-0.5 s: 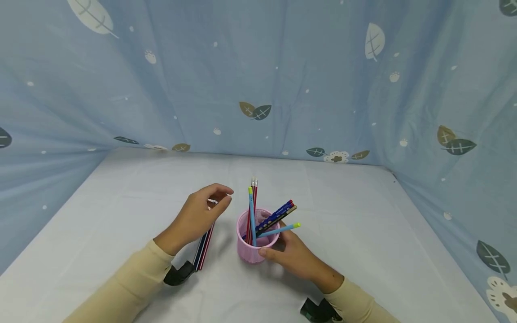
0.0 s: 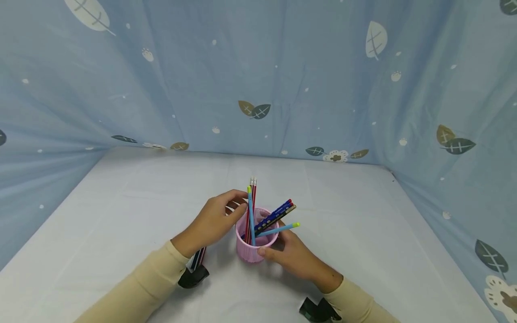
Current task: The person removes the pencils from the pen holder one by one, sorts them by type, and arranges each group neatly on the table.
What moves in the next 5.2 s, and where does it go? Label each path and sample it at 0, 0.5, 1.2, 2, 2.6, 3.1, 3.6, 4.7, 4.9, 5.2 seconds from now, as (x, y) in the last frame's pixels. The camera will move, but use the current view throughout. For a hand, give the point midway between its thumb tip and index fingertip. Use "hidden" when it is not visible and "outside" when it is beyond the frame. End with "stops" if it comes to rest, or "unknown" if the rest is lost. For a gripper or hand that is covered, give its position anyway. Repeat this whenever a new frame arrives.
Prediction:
red striped pencil with white eraser: (248, 214) (248, 214) (248, 212) (246, 210) (242, 205) (239, 199) (228, 189) (217, 203) (215, 207) (212, 213)
left hand: (247, 202) (251, 209) (250, 211) (248, 208) (244, 202) (241, 196) (230, 182) (217, 185) (216, 190) (214, 195)

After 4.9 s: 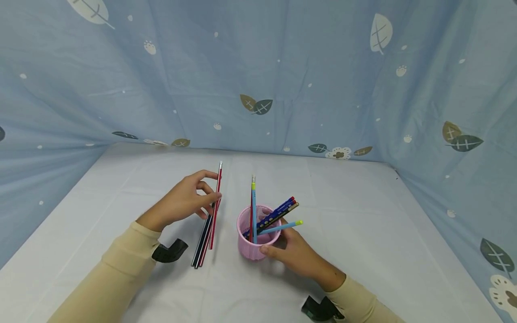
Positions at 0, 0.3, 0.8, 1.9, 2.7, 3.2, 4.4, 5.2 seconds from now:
red striped pencil with white eraser: (217, 205) (213, 211) (207, 215) (202, 221) (201, 225) (201, 228) (193, 257) (193, 257)
left hand: (217, 187) (215, 192) (210, 198) (206, 204) (206, 206) (207, 208) (214, 194) (247, 199)

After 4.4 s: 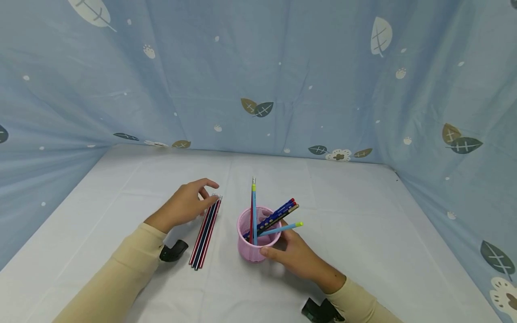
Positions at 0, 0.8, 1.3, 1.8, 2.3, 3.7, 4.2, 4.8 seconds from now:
red striped pencil with white eraser: (251, 212) (251, 212) (251, 212) (252, 211) (251, 211) (247, 207) (246, 204) (237, 193)
left hand: (215, 195) (247, 200) (252, 208) (252, 212) (251, 213) (247, 207) (245, 203) (236, 190)

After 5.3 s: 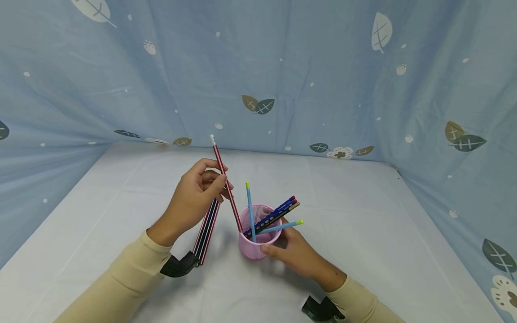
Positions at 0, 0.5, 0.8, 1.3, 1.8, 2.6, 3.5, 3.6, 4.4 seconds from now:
red striped pencil with white eraser: (226, 183) (221, 186) (218, 190) (214, 202) (212, 203) (209, 210) (205, 213) (203, 214) (199, 222)
left hand: (224, 174) (220, 175) (218, 180) (216, 185) (213, 189) (210, 194) (208, 198) (206, 200) (204, 209)

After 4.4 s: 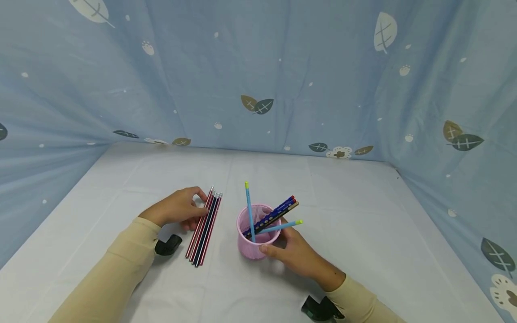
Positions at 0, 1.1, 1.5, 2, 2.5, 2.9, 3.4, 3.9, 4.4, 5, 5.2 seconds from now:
red striped pencil with white eraser: (199, 223) (199, 226) (205, 207) stops
light blue pencil with yellow-green eraser: (280, 227) (280, 227) (280, 227) (280, 227) (280, 227) (280, 227) (280, 225) (279, 222) (278, 220) (282, 217) (289, 212)
left hand: (204, 210) (205, 209) (213, 199) (247, 209) (256, 227) (255, 233) (252, 237) (249, 243) stops
right hand: (259, 230) (259, 230) (259, 230) (259, 230) (261, 227) (269, 216) (275, 227) (275, 224) (277, 221) (285, 215) (297, 207)

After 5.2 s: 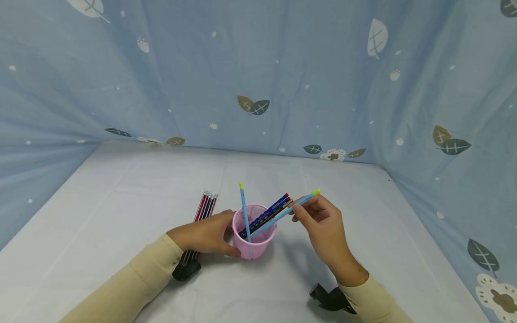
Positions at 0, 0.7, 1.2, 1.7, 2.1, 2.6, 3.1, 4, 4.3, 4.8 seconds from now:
light blue pencil with yellow-green eraser: (285, 213) (324, 202) (314, 205) (299, 215) (299, 219) (296, 221) (300, 224) (300, 230) (304, 251) (304, 251)
right hand: (293, 208) (330, 184) (312, 188) (295, 200) (296, 207) (291, 210) (293, 214) (291, 212) (286, 210) (276, 217)

